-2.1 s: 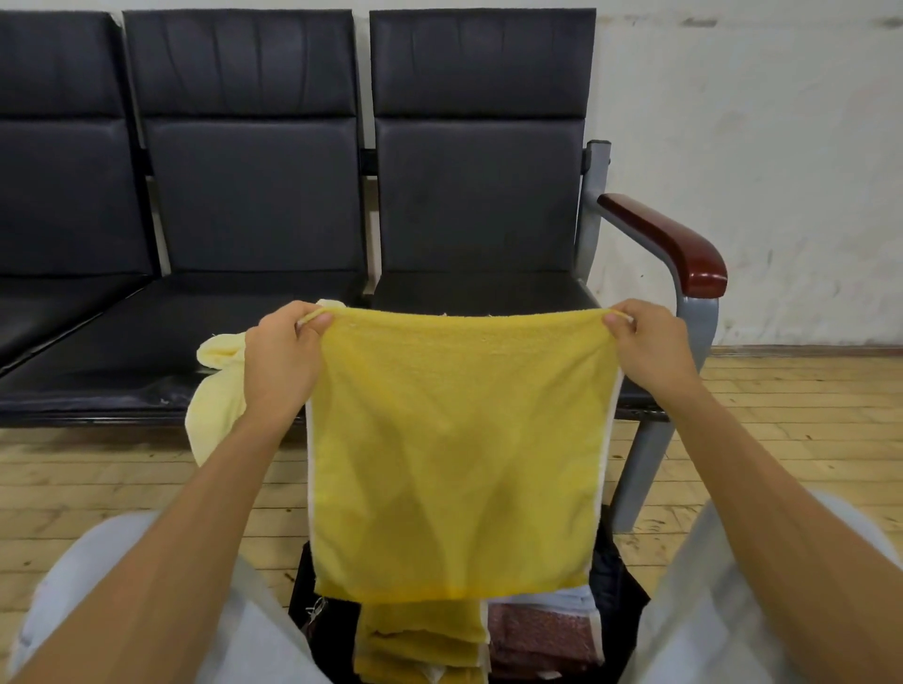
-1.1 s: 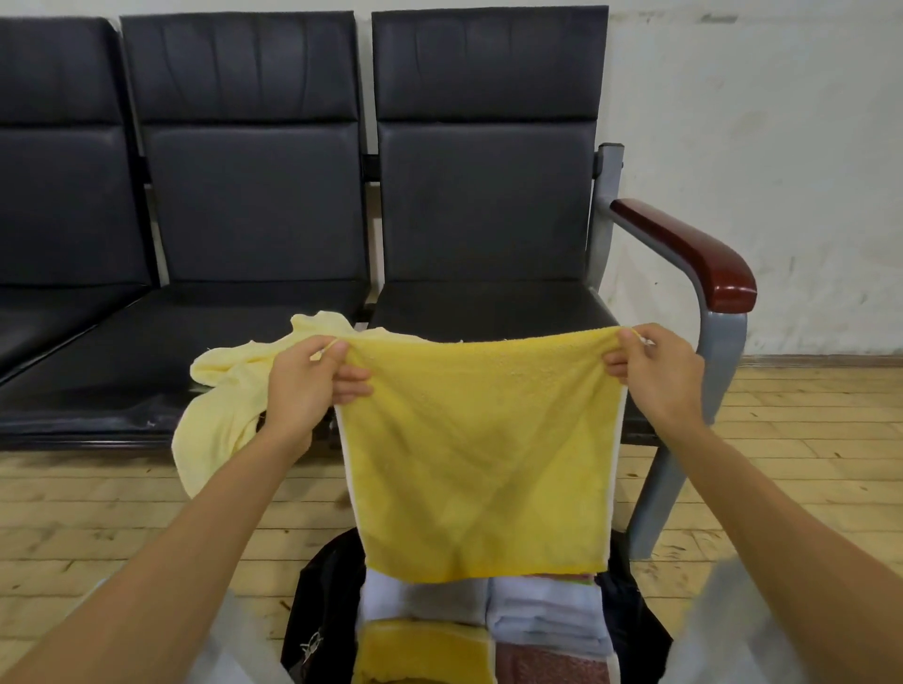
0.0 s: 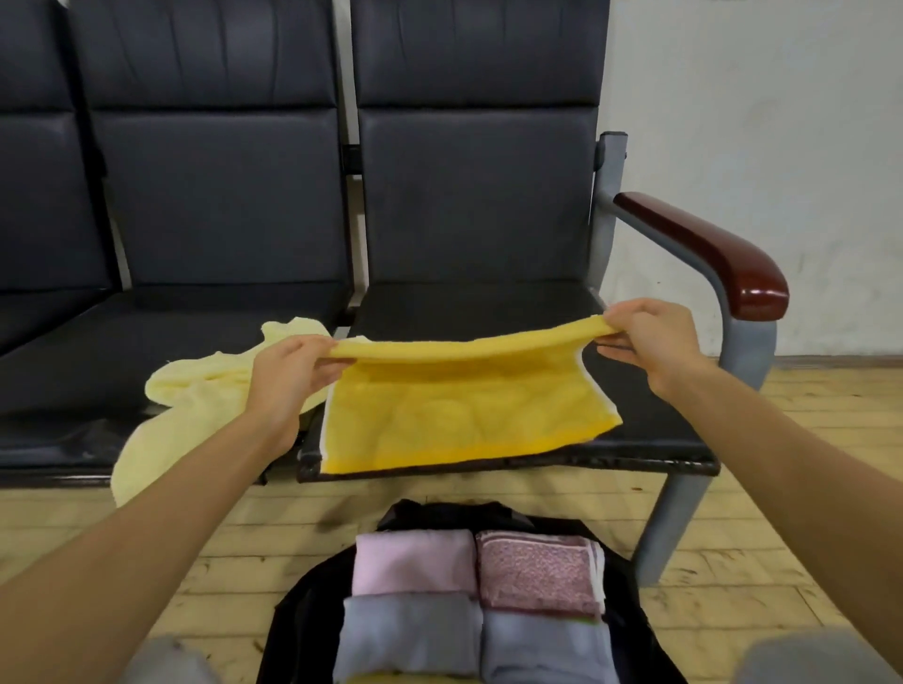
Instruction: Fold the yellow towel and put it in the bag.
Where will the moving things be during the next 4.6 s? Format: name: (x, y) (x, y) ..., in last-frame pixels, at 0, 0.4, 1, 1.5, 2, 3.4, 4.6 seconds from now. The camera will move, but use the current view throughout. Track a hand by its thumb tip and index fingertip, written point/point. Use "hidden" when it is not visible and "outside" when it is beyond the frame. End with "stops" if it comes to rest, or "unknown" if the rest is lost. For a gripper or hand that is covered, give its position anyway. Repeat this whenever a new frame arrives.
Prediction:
yellow towel with white edges: (466, 395) (465, 420) (471, 417) (476, 425) (512, 419) (516, 435) (511, 472)
left hand: (327, 343)/(340, 341) (338, 454)/(332, 430) (348, 409)/(341, 411) (352, 404)/(347, 407) (467, 331)/(455, 320) (457, 420)/(457, 430) (408, 434)/(448, 408)
right hand: (607, 319)/(603, 316) (616, 415)/(623, 419) (581, 386)/(589, 393) (593, 398)/(609, 411) (577, 426)/(574, 427) (531, 395)/(521, 382) (587, 392)/(539, 411)

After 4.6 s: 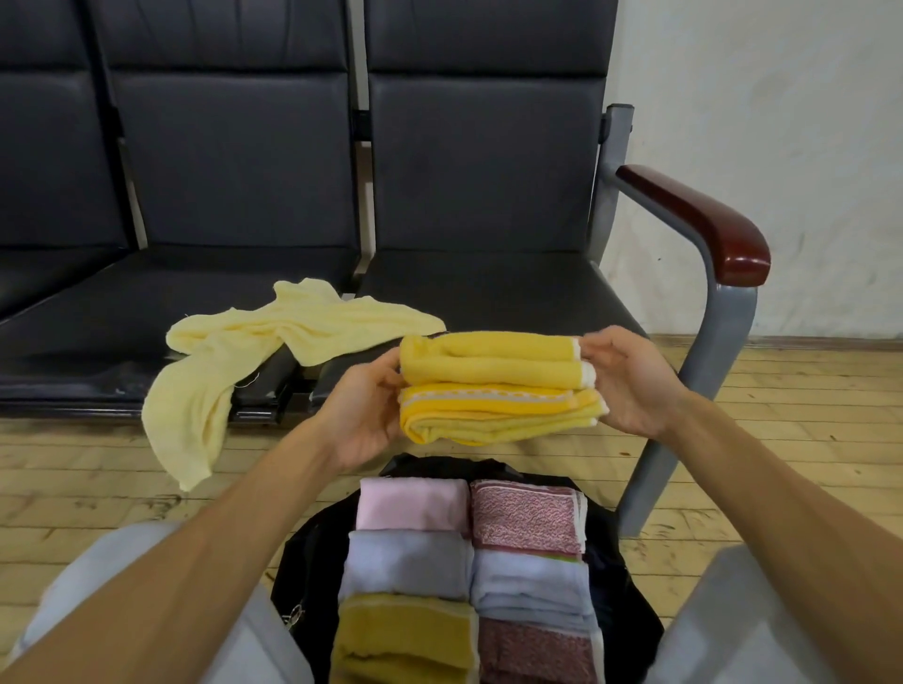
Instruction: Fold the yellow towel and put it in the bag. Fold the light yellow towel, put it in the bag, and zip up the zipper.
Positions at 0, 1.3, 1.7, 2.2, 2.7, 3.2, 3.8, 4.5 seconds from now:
yellow towel with white edges: (498, 388) (563, 629) (542, 654) (550, 649) (545, 640) stops
light yellow towel: (261, 346) (261, 346) (261, 346) (261, 346) (261, 346) (263, 338) (287, 366) (378, 399)
left hand: (411, 373)/(447, 352) (511, 634)/(507, 613) (497, 651)/(481, 629) (495, 604)/(491, 567) (355, 408)/(369, 404) (231, 390)/(215, 362) (284, 363)/(292, 379) (287, 395)/(247, 366)
right hand: (573, 339)/(529, 355) (612, 631)/(610, 617) (590, 645)/(591, 649) (608, 604)/(608, 601) (457, 415)/(448, 423) (332, 356)/(326, 347) (287, 335)/(288, 350) (477, 381)/(462, 362)

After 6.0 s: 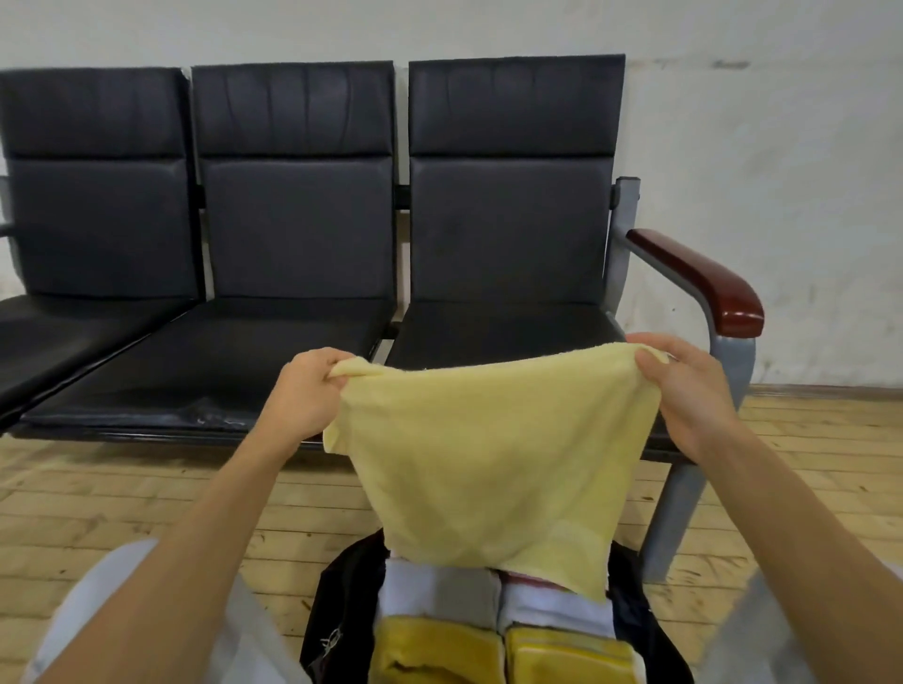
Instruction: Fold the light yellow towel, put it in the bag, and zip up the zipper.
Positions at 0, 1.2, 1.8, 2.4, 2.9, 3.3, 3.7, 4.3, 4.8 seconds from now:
light yellow towel: (497, 458) (485, 478) (497, 511) (483, 434) (486, 467) (500, 464) (507, 456) (509, 468) (484, 456)
left hand: (347, 372)/(367, 356) (338, 363)/(337, 375) (342, 343)/(356, 364) (327, 345)/(331, 339) (327, 346)/(332, 345) (333, 358)/(335, 357) (346, 367)/(345, 362) (345, 355)/(349, 354) (333, 332)/(337, 321)
right hand: (640, 349)/(627, 335) (604, 367)/(608, 378) (625, 344)/(611, 350) (632, 341)/(624, 343) (635, 339)/(631, 343) (646, 332)/(631, 326) (660, 333)/(643, 325) (659, 336)/(644, 326) (638, 343)/(631, 332)

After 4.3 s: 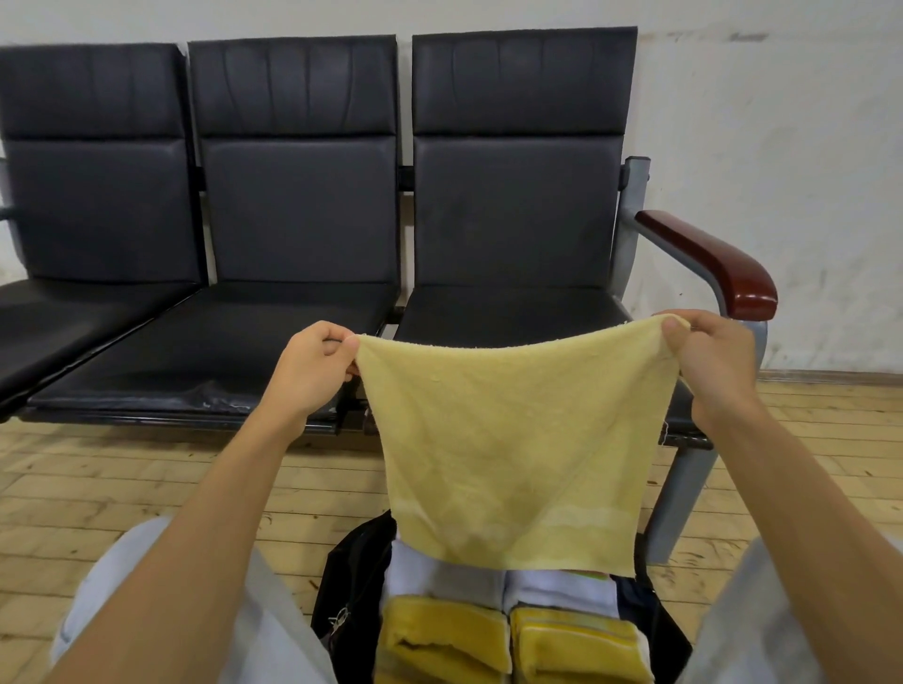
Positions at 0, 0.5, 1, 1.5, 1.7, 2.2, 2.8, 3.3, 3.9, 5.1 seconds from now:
light yellow towel: (515, 451) (491, 441) (493, 459) (493, 448) (491, 431) (494, 383) (506, 364) (504, 396) (497, 374) (501, 389)
left hand: (350, 337)/(355, 336) (339, 313)/(343, 302) (343, 337)/(345, 330) (348, 343)/(350, 332) (348, 316)/(348, 312) (379, 288)/(384, 290) (408, 278)/(412, 271) (414, 398)/(434, 383) (409, 358)/(422, 347) (405, 386)/(403, 388)
right hand: (672, 318)/(657, 307) (650, 325)/(642, 314) (615, 372)/(616, 337) (635, 344)/(634, 344) (640, 319)/(639, 327) (612, 292)/(602, 299) (619, 271)/(609, 272) (592, 391)/(582, 390) (594, 350)/(586, 346) (592, 397)/(603, 391)

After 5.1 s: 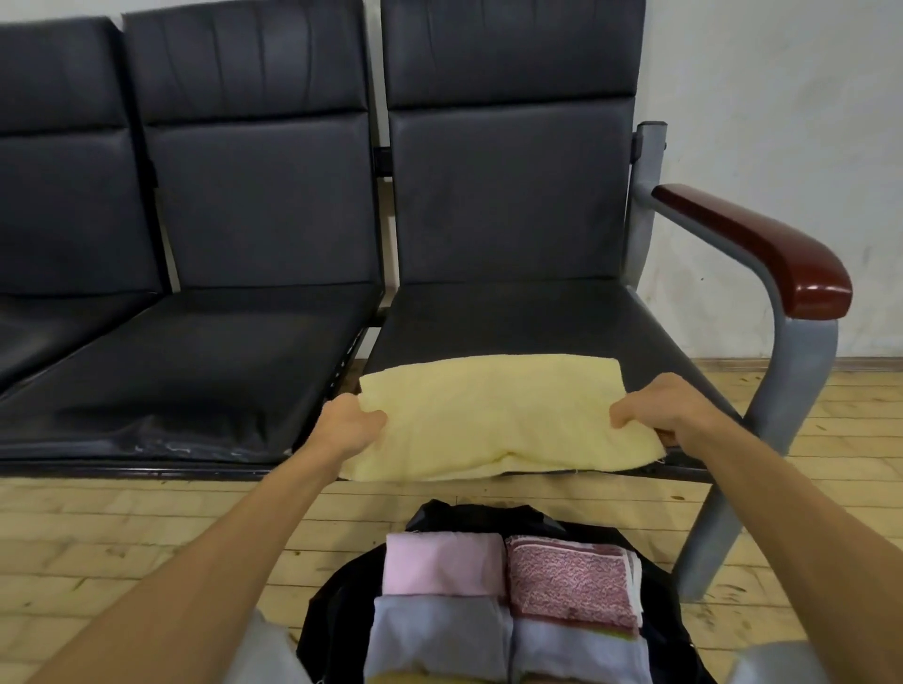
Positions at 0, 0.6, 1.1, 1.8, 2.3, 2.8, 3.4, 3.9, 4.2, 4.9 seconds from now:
light yellow towel: (497, 416) (504, 428) (568, 427) (550, 441) (534, 450) (541, 433) (544, 468) (557, 509) (590, 601) (582, 639)
left hand: (377, 417)/(376, 418) (384, 358)/(380, 363) (585, 371)/(588, 369) (492, 427)/(474, 427) (468, 420)/(471, 424) (461, 421)/(471, 398) (481, 446)/(474, 425) (496, 495)/(494, 489) (524, 587)/(527, 588) (530, 637)/(512, 628)
right hand: (612, 423)/(624, 414) (606, 415)/(612, 416) (610, 406)/(610, 409) (575, 405)/(581, 411) (583, 380)/(562, 392) (603, 418)/(579, 395) (600, 433)/(602, 434) (608, 475)/(615, 454) (629, 587)/(634, 569) (625, 647)/(643, 632)

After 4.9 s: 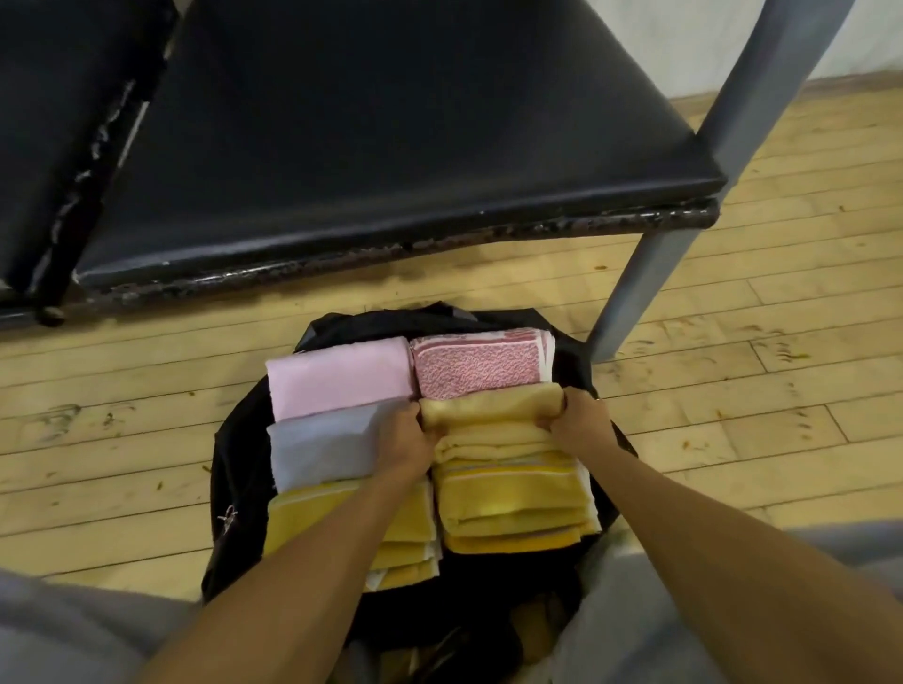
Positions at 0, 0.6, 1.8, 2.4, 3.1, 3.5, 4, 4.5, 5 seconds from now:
yellow towel with white edges: (515, 505) (515, 505) (515, 505) (515, 505) (515, 505) (515, 505) (515, 505) (515, 505) (549, 497)
left hand: (444, 427)/(428, 421) (266, 451)/(287, 443) (283, 592)/(288, 581) (346, 570)/(343, 559) (397, 568)/(397, 556) (440, 551)/(443, 536) (426, 551)/(422, 555) (471, 492)/(467, 491) (490, 497)/(471, 503)
right hand: (538, 416)/(557, 400) (406, 447)/(395, 440) (352, 519)/(328, 530) (355, 493)/(356, 499) (494, 567)/(485, 545) (534, 550)/(525, 534) (591, 543)/(605, 525) (620, 511)/(626, 505) (614, 508)/(610, 492)

